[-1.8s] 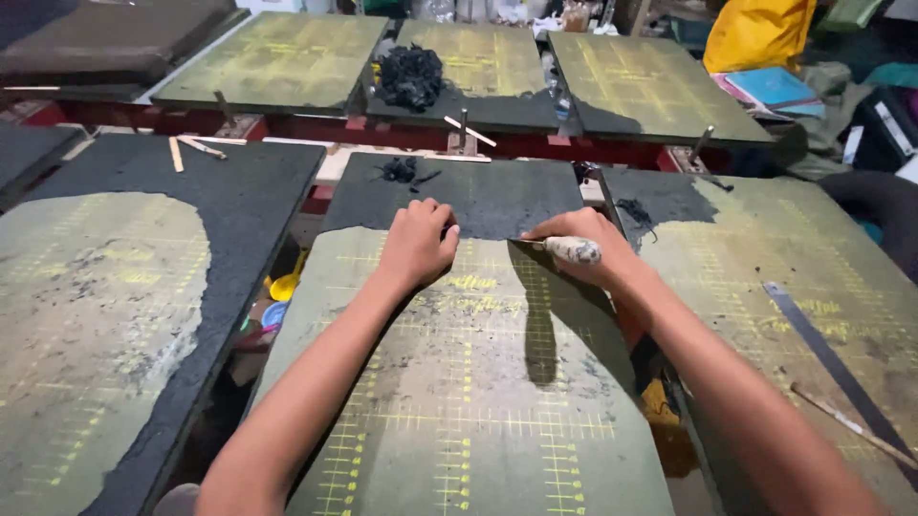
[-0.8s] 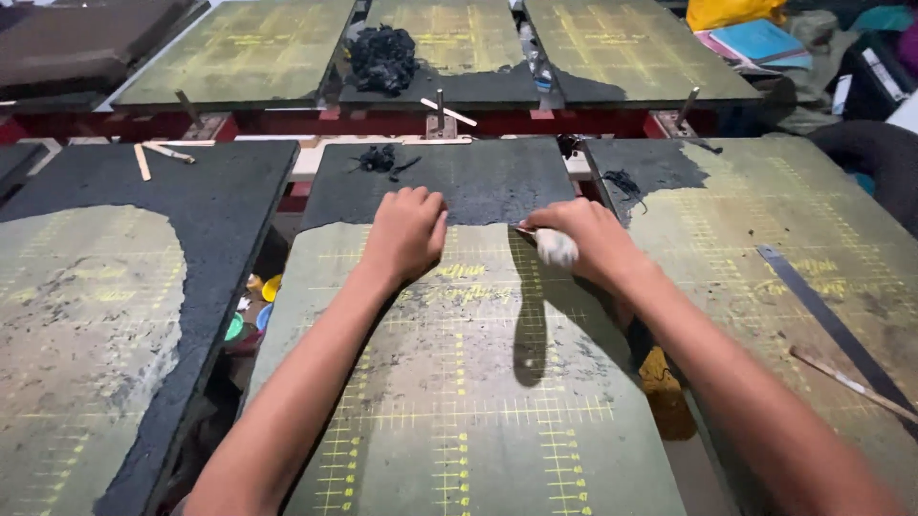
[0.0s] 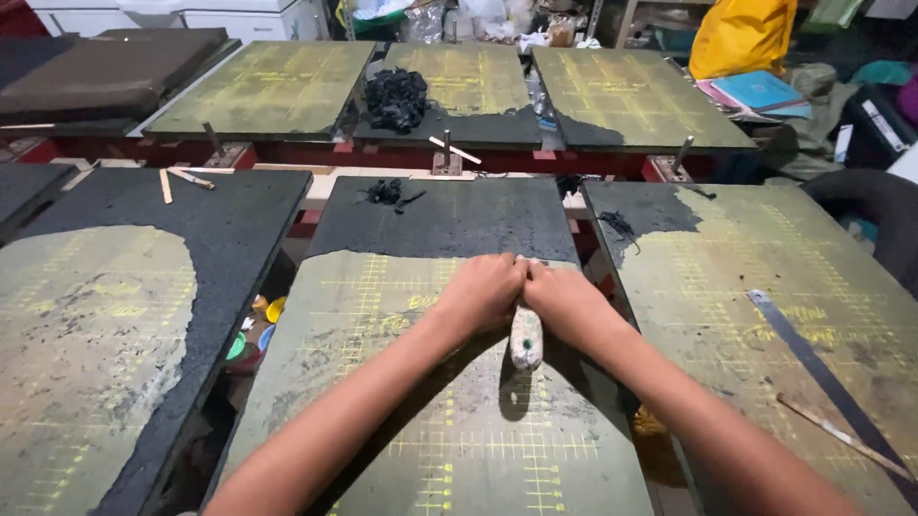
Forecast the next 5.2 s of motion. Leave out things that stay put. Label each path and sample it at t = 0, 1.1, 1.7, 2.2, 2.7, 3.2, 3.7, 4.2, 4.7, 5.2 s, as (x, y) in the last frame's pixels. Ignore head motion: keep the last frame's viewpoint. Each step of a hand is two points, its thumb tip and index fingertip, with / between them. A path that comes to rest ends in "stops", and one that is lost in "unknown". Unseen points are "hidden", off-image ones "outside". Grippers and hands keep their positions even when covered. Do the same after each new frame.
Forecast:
metal scraper with white handle: (525, 318) (480, 252) (444, 284) (402, 290) (410, 243) (417, 216) (443, 248) (452, 260) (471, 249) (478, 245)
left hand: (512, 296)/(513, 277) (461, 259)/(463, 238) (434, 260)/(434, 255) (396, 278)/(399, 272) (405, 251)/(403, 247) (403, 248)/(401, 235) (427, 270)/(422, 244) (439, 273)/(441, 252) (450, 269)/(447, 259) (464, 263)/(464, 243)
right hand: (544, 294)/(526, 284) (490, 266)/(482, 266) (458, 280)/(453, 275) (417, 292)/(415, 290) (420, 268)/(426, 253) (425, 240)/(426, 237) (444, 265)/(456, 265) (461, 276)/(458, 271) (488, 270)/(486, 265) (488, 258)/(489, 259)

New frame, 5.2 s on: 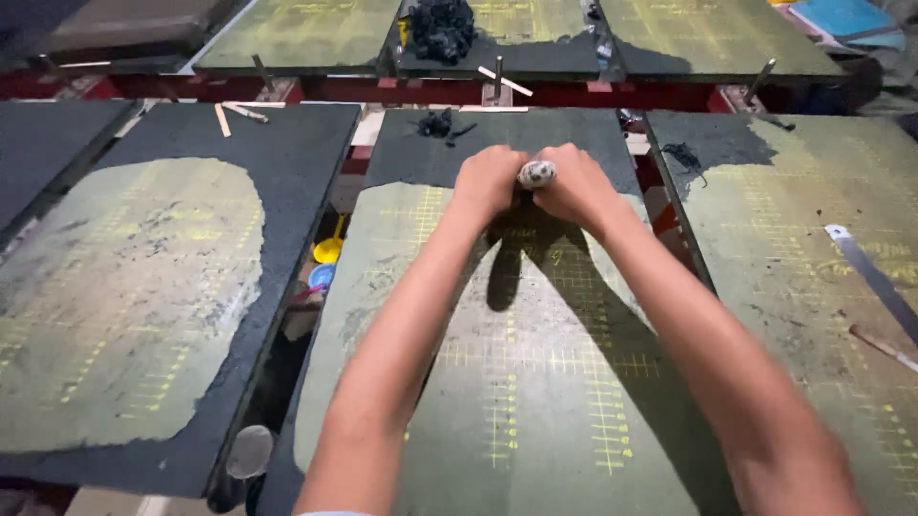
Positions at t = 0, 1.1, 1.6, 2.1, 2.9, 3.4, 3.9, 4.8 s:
metal scraper with white handle: (534, 178) (540, 201) (534, 207) (534, 208) (558, 149) (578, 192) (615, 182) (630, 168)
left hand: (516, 197)/(518, 176) (521, 198)/(524, 190) (527, 202)/(529, 196) (536, 187)/(525, 187) (545, 179)/(539, 169) (558, 197)/(563, 182) (583, 199)/(583, 185) (609, 197)/(604, 189)
right hand: (544, 190)/(545, 191) (548, 212)/(542, 200) (555, 217)/(548, 211) (546, 197)/(544, 202) (572, 186)/(572, 179) (589, 193)/(587, 192) (629, 208)/(633, 202) (645, 197)/(643, 197)

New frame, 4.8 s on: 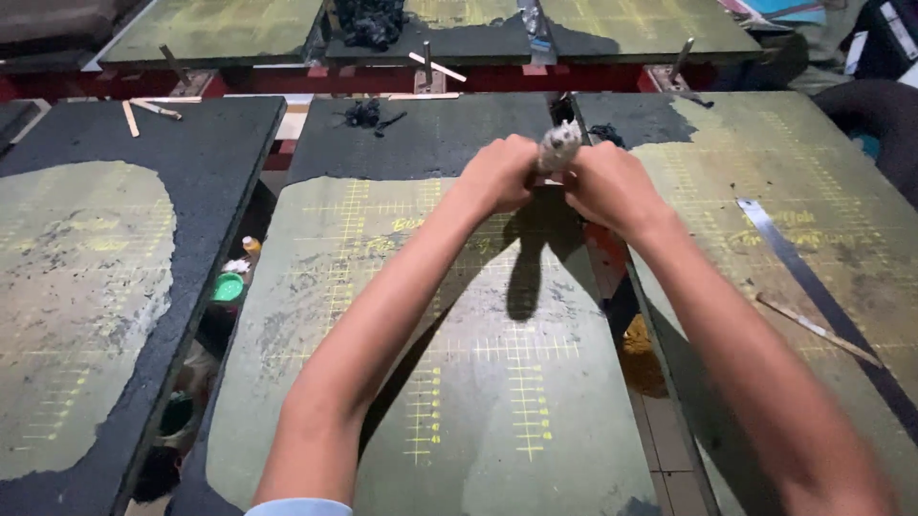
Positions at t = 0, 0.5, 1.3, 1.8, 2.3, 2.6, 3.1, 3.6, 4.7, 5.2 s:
metal scraper with white handle: (555, 156) (567, 161) (554, 168) (553, 130) (532, 249) (528, 226) (527, 236) (513, 241) (498, 229) (476, 244)
left hand: (538, 186)/(532, 178) (542, 182)/(535, 169) (533, 191)/(527, 174) (539, 163)/(530, 153) (514, 234)/(515, 209) (510, 209)/(513, 193) (512, 225)/(515, 191) (501, 220)/(500, 198) (488, 191)/(483, 174) (463, 208)/(462, 189)
right hand: (571, 185)/(570, 184) (576, 180)/(581, 184) (568, 185)/(565, 186) (565, 168)/(567, 166) (541, 211)/(540, 208) (539, 193)/(529, 186) (538, 244)/(514, 197) (541, 236)/(504, 189) (509, 216)/(491, 186) (489, 228)/(472, 206)

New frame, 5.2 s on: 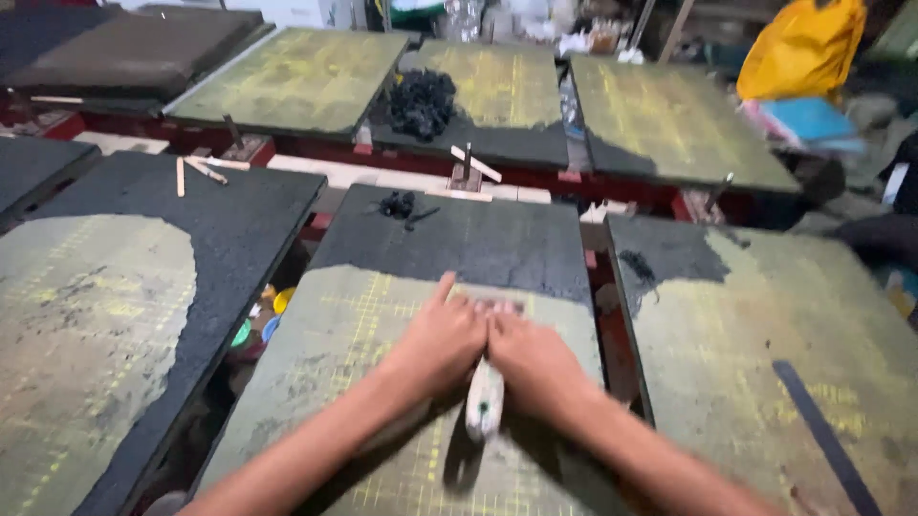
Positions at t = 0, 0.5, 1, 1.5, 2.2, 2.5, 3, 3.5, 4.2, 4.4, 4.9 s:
metal scraper with white handle: (488, 373) (462, 385) (432, 371) (427, 363) (436, 344) (439, 321) (434, 316) (437, 338) (450, 369) (451, 300) (465, 314)
left hand: (479, 335)/(481, 313) (450, 349)/(449, 327) (421, 340)/(424, 328) (417, 332)/(417, 323) (430, 311)/(426, 304) (427, 299)/(425, 292) (427, 291)/(425, 289) (435, 303)/(429, 300) (441, 333)/(438, 323) (433, 294)/(434, 282) (453, 298)/(449, 288)
right hand: (504, 355)/(489, 329) (476, 376)/(463, 343) (455, 369)/(438, 326) (437, 367)/(426, 314) (443, 347)/(447, 314) (455, 329)/(450, 314) (446, 331)/(448, 309) (451, 347)/(450, 320) (457, 376)/(449, 334) (460, 318)/(461, 304) (468, 319)/(474, 309)

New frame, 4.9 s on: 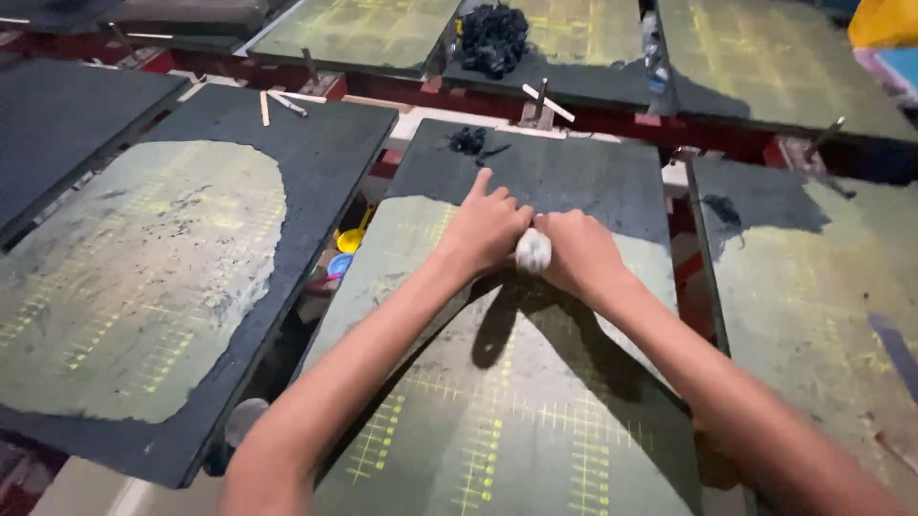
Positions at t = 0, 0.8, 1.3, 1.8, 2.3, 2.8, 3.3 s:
metal scraper with white handle: (534, 247) (543, 272) (556, 272) (553, 412) (578, 381) (483, 298) (441, 234)
left hand: (521, 232)/(518, 222) (537, 234)/(533, 236) (563, 228)/(551, 230) (542, 358)/(550, 334) (543, 360)/(535, 338) (473, 303)/(455, 258) (373, 219)/(361, 213)
right hand: (538, 250)/(543, 242) (554, 263)/(555, 252) (572, 258)/(566, 246) (573, 403)/(562, 350) (561, 441)/(555, 427) (493, 342)/(506, 293) (447, 278)/(458, 238)

